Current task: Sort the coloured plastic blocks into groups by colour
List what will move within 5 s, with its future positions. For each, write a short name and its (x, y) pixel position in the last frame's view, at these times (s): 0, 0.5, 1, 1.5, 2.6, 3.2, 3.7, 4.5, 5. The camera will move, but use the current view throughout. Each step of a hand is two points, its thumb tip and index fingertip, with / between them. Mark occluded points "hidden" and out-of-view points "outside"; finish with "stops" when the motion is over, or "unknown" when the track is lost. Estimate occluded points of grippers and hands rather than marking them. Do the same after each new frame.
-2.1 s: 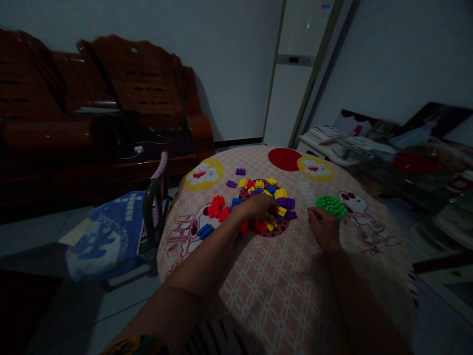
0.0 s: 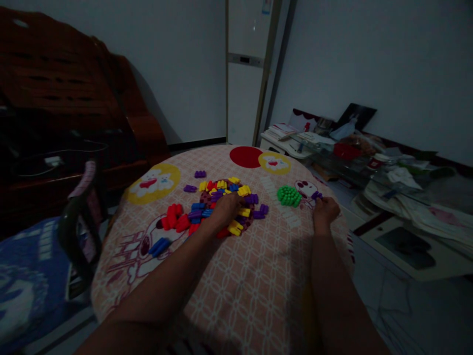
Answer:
purple plastic block: (259, 215) (259, 215) (259, 215) (259, 215) (259, 215) (260, 210) (279, 197) (316, 197) (317, 199)
purple plastic block: (264, 209) (264, 209) (265, 207) (325, 198) (319, 200) (319, 200) (319, 200) hidden hidden
right hand: (317, 200)/(317, 200) (299, 195)/(298, 197) (266, 210)/(263, 209) (329, 197)/(327, 198) (294, 197)/(292, 199) (264, 209)/(264, 213) (286, 198)/(286, 200) (314, 200)/(316, 202) (312, 196)/(312, 199)

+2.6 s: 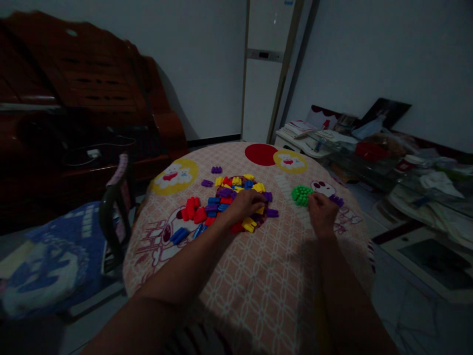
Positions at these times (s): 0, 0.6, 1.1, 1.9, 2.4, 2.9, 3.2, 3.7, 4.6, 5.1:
purple plastic block: (273, 213) (275, 208) (296, 196) (335, 199) (336, 201) (339, 203) (339, 203) (339, 203) hidden hidden
purple plastic block: hidden hidden hidden hidden hidden (260, 198) (260, 197) (273, 199) (352, 198) (345, 206)
left hand: (262, 204)/(265, 204) (271, 208)/(271, 206) (270, 204)/(274, 200) (261, 196)/(265, 193) (249, 187)/(256, 183) (259, 202)/(262, 199) (258, 196)/(260, 197) (269, 200)/(269, 196) (274, 202)/(273, 196) (272, 204)/(273, 198)
right hand: (311, 197)/(308, 199) (279, 208)/(278, 211) (302, 198)/(303, 200) (332, 202)/(334, 204) (330, 198)/(330, 200) (304, 196)/(303, 203) (300, 196)/(299, 203) (276, 204)/(277, 194) (351, 198)/(352, 196) (349, 205)/(350, 204)

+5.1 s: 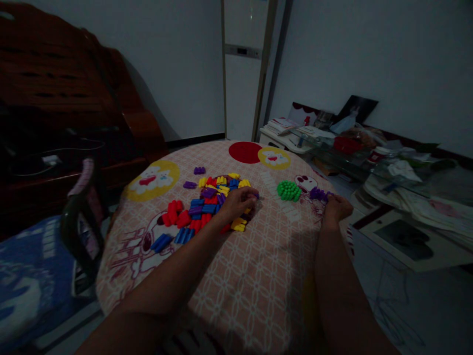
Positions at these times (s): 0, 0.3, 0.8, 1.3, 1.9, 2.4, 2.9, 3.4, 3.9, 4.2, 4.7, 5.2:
purple plastic block: (254, 194) (254, 194) (254, 194) (254, 194) (259, 203) (308, 185) (321, 197) (320, 196) (318, 195) (319, 196) hidden hidden
left hand: (257, 201)/(258, 195) (257, 201)/(258, 195) (255, 199)/(256, 194) (243, 197)/(248, 196) (253, 206)/(257, 201) (252, 205)/(257, 202) (252, 205)/(257, 202) (252, 206)/(257, 203) (250, 204)/(255, 201) (249, 201)/(254, 199) (228, 184)/(231, 176) (206, 175)/(204, 171)
right hand: (330, 197)/(331, 195) (328, 199)/(329, 196) (328, 195)/(325, 194) (317, 189)/(314, 188) (260, 206)/(256, 202) (311, 189)/(309, 188) (316, 199)/(318, 195) (315, 198)/(319, 193) (317, 199)/(319, 194) (323, 200)/(321, 194) (309, 193)/(306, 193) (292, 193)/(291, 194)

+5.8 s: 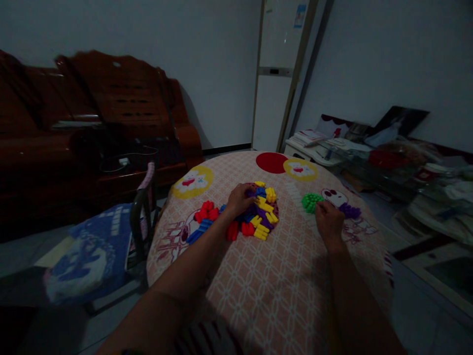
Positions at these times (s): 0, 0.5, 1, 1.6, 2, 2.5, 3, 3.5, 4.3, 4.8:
purple plastic block: (250, 192) (284, 212) (336, 199) (358, 216) (357, 214) hidden hidden hidden hidden hidden
purple plastic block: hidden hidden hidden hidden hidden (229, 205) (266, 199) (280, 211) (354, 217) (353, 217)
left hand: (254, 199)/(255, 191) (282, 218)/(290, 211) (276, 216)/(288, 204) (275, 215)/(284, 204) (275, 214)/(284, 205) (233, 200)/(230, 198) (263, 201)/(261, 197) (277, 214)/(277, 209) (273, 212)/(277, 208) (273, 211)/(276, 208)
right hand: (316, 206)/(314, 207) (280, 215)/(282, 216) (329, 203)/(334, 196) (352, 217)/(360, 213) (350, 215)/(361, 211) (358, 211)/(363, 206) (298, 205)/(295, 205) (285, 209)/(283, 210) (352, 220)/(353, 221) unknown

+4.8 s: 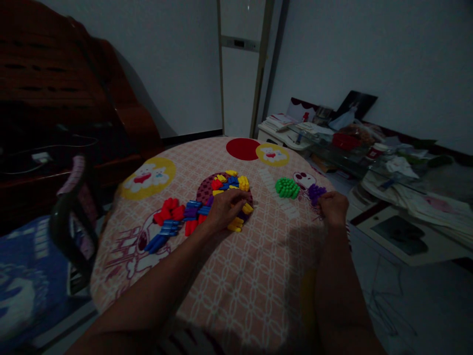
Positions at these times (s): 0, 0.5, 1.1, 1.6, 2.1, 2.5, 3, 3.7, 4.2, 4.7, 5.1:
purple plastic block: hidden hidden (216, 193) (251, 199) (333, 199) (327, 201) (326, 200) hidden hidden hidden hidden
purple plastic block: hidden hidden hidden hidden hidden hidden hidden (236, 211) (249, 200) (261, 203) (330, 200)
left hand: (246, 201)/(249, 198) (218, 185)/(221, 181) (221, 197)/(219, 194) (253, 202)/(248, 197) (254, 204)/(252, 198) (251, 204)/(251, 200) (244, 197)/(243, 194) (241, 215)/(244, 210) (246, 203)/(243, 199) (255, 207)/(252, 205) (251, 206)/(251, 203)

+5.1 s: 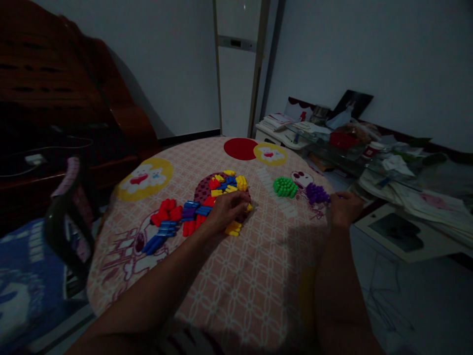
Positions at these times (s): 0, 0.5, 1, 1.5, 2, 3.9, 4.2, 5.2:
left hand: (249, 205)/(249, 203) (248, 205)/(249, 204) (235, 195)/(236, 193) (235, 209)/(239, 201) (240, 198)/(243, 194) (249, 201)/(249, 195) (223, 187)/(223, 182) (209, 199)/(210, 197)

